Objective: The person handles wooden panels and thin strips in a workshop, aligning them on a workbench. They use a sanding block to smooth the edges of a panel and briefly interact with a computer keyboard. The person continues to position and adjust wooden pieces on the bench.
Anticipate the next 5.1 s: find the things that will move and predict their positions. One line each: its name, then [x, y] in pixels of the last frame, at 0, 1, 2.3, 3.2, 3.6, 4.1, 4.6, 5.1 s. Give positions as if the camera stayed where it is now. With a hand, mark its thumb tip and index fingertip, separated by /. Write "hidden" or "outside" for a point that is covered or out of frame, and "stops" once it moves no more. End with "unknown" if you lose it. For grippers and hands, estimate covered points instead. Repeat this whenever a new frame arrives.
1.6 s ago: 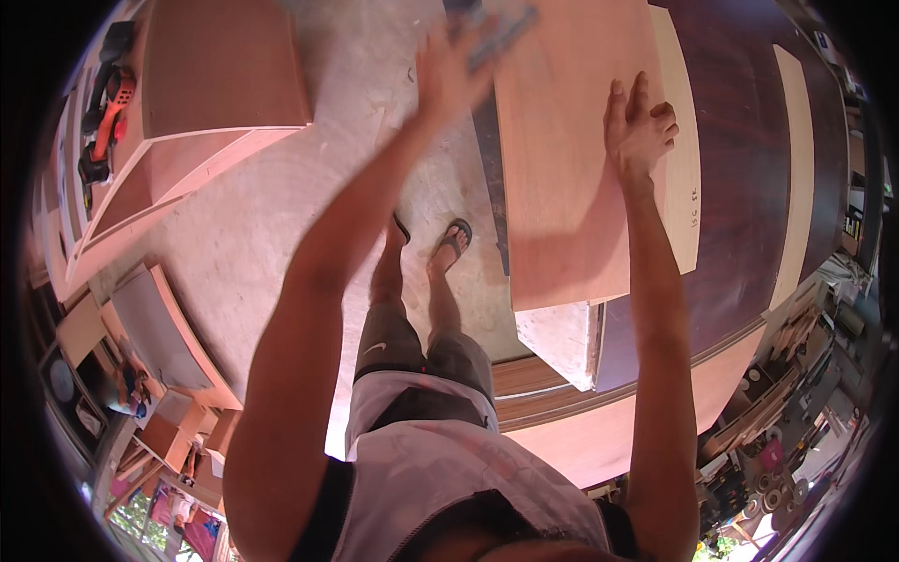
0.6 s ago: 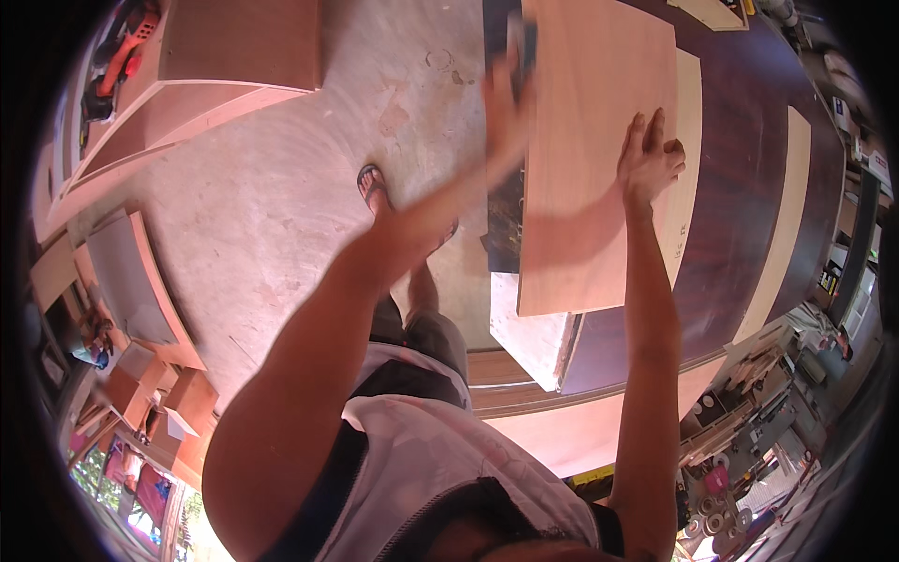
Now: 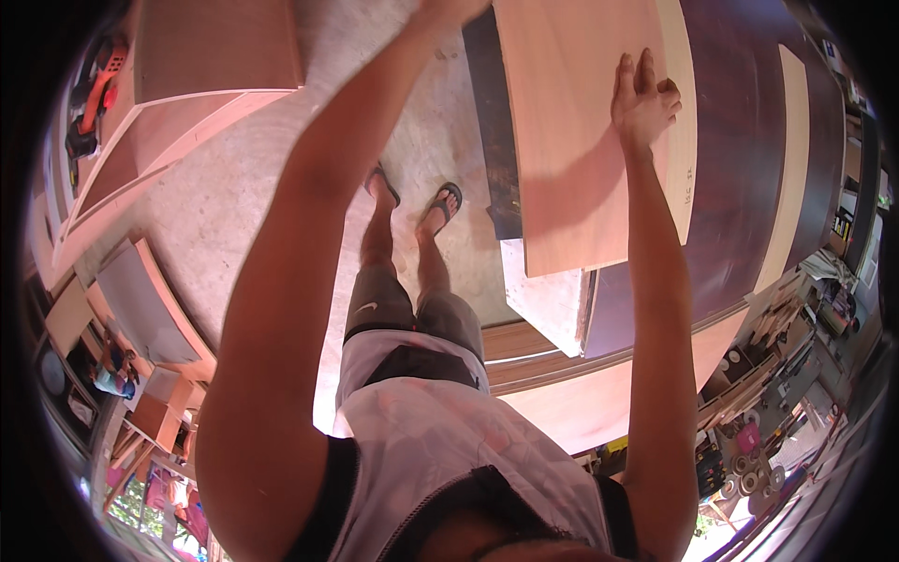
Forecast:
gray sanding block: hidden [257, 262] [69, 140] [66, 153] stops
left hand: outside [277, 267]/[256, 267] [83, 136]/[71, 144] [63, 161]/[57, 163] stops
right hand: [622, 64]/[645, 54] [592, 65]/[629, 56] [410, 65]/[430, 62] unknown

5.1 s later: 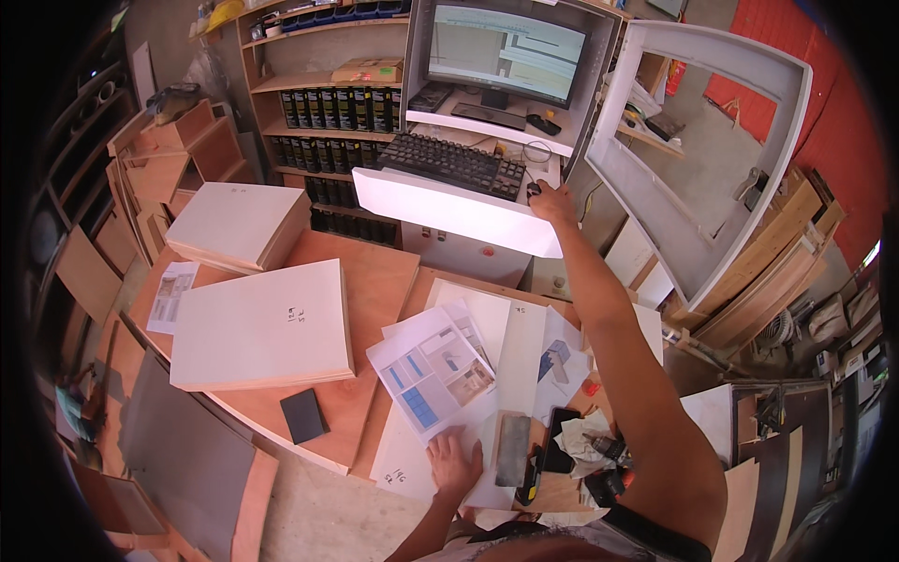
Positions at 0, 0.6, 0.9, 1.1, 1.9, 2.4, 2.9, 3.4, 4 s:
left hand: [478, 447]/[462, 429] [478, 446]/[463, 429] [478, 446]/[463, 429] [477, 446]/[462, 429] [474, 444]/[460, 426] [455, 426]/[432, 411] [645, 470]/[640, 458] [688, 498]/[683, 494] [749, 477]/[745, 465]
right hand: [536, 199]/[543, 179] [538, 199]/[544, 179] [538, 200]/[544, 179] [539, 199]/[544, 179] [545, 192]/[558, 178] [655, 482]/[665, 471] outside [696, 556]/[686, 554] [743, 545]/[738, 544]

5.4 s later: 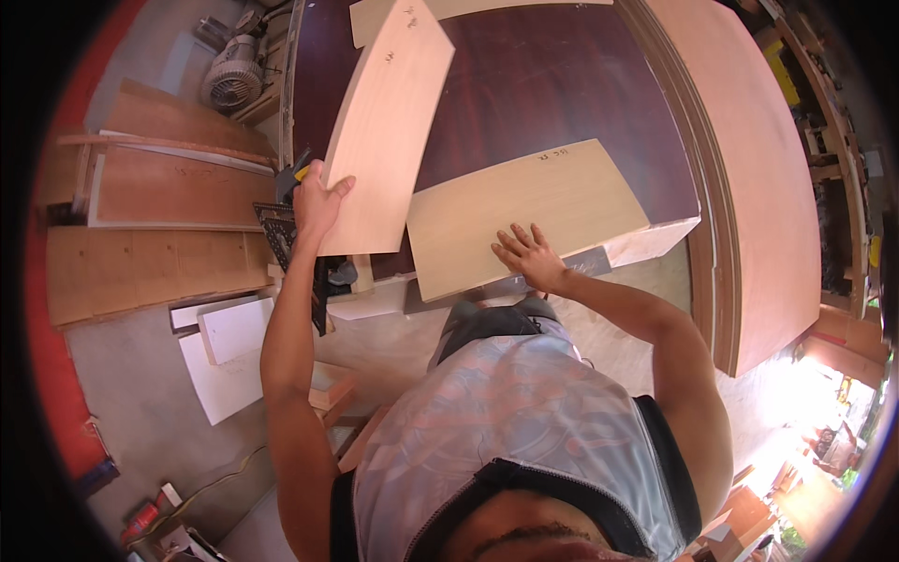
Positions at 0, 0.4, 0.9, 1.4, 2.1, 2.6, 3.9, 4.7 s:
pinkish plywood panel: [385, 129] [379, 151] [412, 162] [421, 149] [414, 139] [426, 148] [413, 142] [411, 162]
pale yellow plywood panel: [523, 214] [552, 176] [540, 156] [565, 168] [559, 169] [556, 173] [564, 193] [571, 206]
left hand: [350, 180]/[327, 169] [372, 193]/[345, 188] [425, 188]/[395, 182] [445, 176]/[416, 168] [440, 169]/[409, 160] [441, 221]/[421, 188] [414, 233]/[402, 212] [417, 246]/[378, 221]
right hand: [523, 264]/[496, 243] [570, 182]/[543, 188] [550, 155]/[532, 163] [572, 168]/[550, 171] [518, 205]/[509, 190] [538, 195]/[546, 178] [542, 206]/[554, 189] [569, 223]/[570, 207]

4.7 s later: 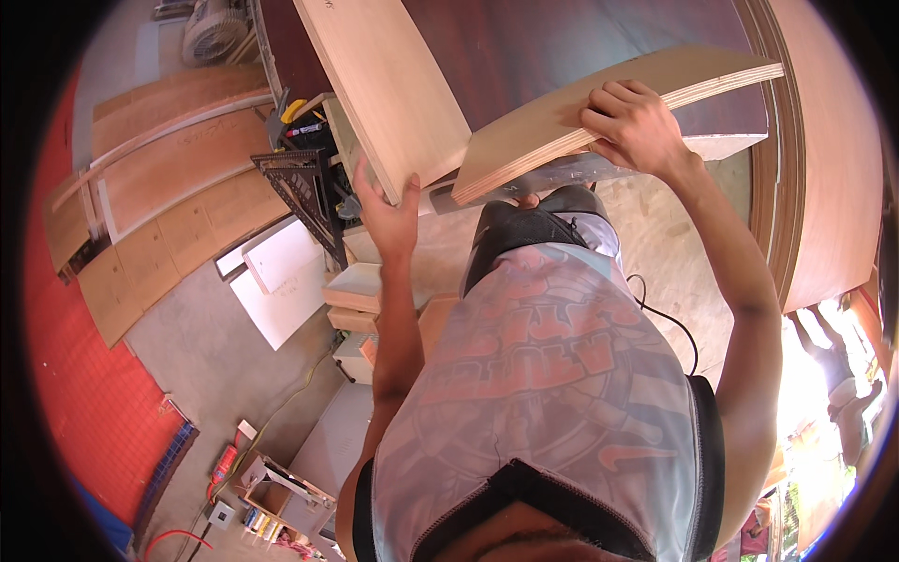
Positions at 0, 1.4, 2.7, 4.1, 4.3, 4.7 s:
pinkish plywood panel: [386, 84] [264, 98] [329, 97] [366, 94] [364, 101] [366, 110]
pale yellow plywood panel: [604, 112] [611, 103] [609, 110] [579, 113] [574, 115] [577, 127]
left hand: [413, 178]/[365, 158] [174, 245]/[191, 171] [291, 90]/[270, 96] [438, 194]/[414, 163] [437, 197]/[414, 168] [436, 198]/[424, 174]
right hand: [597, 142]/[597, 123] [592, 142]/[596, 126] [587, 134]/[597, 114] [550, 136]/[567, 113] [547, 139]/[565, 116] [547, 150]/[570, 126]

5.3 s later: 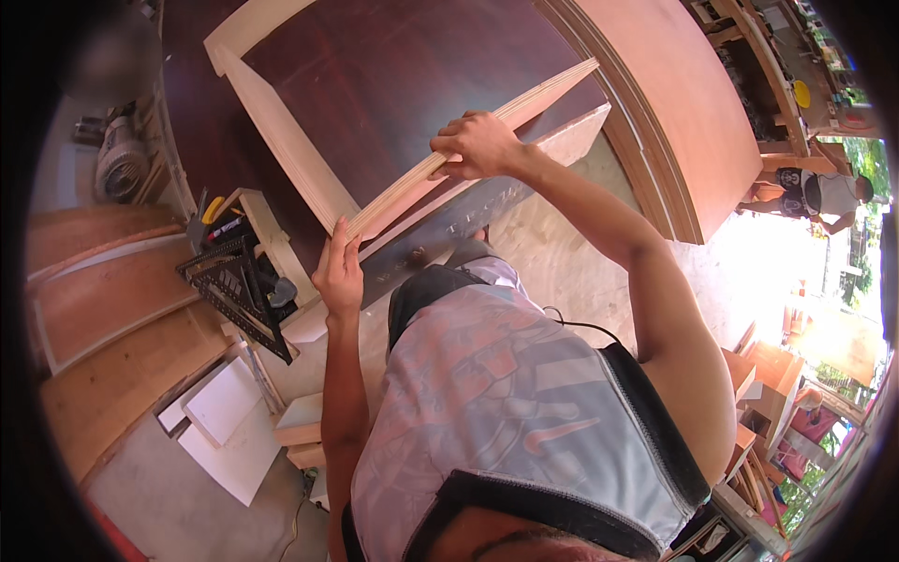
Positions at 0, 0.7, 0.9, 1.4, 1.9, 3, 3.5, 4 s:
pinkish plywood panel: [284, 140] [295, 163] [288, 170] [310, 149] [308, 149] [300, 140] [295, 130] [303, 137]
pale yellow plywood panel: [471, 145] [465, 156] [458, 162] [441, 168] [445, 162] [449, 162] stops
left hand: [357, 235]/[344, 215] [355, 241]/[334, 206] [357, 237]/[313, 208] [384, 228]/[367, 223] stops
right hand: [437, 175]/[452, 151] [355, 239]/[359, 215] [354, 238]/[358, 212] [364, 234]/[365, 205] [366, 235]/[368, 212] stops

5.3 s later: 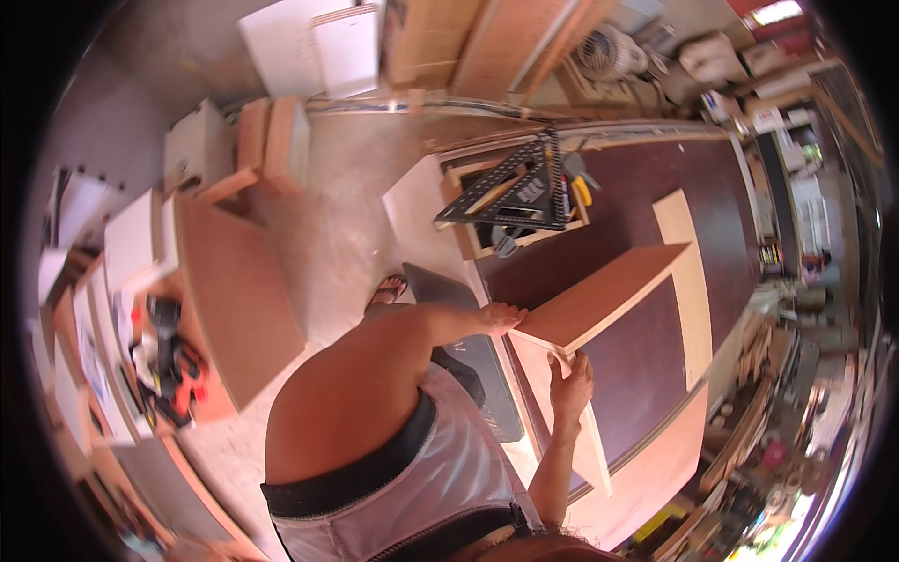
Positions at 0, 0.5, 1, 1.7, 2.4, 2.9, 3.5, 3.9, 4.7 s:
pale yellow plywood panel: [565, 410] [545, 519] stops
left hand: [505, 326]/[521, 312] [489, 318]/[499, 286] [396, 352]/[376, 316] [293, 419]/[272, 400] [333, 478]/[330, 481] [341, 530]/[349, 526] [368, 443]/[365, 435] [400, 435]/[390, 433] [411, 548]/[413, 543]
right hand: [553, 357]/[572, 356] [566, 386]/[595, 366] [611, 367]/[635, 345] [411, 375]/[429, 335] [182, 453]/[166, 437] [231, 554]/[224, 550] outside outside [276, 534]/[272, 527]

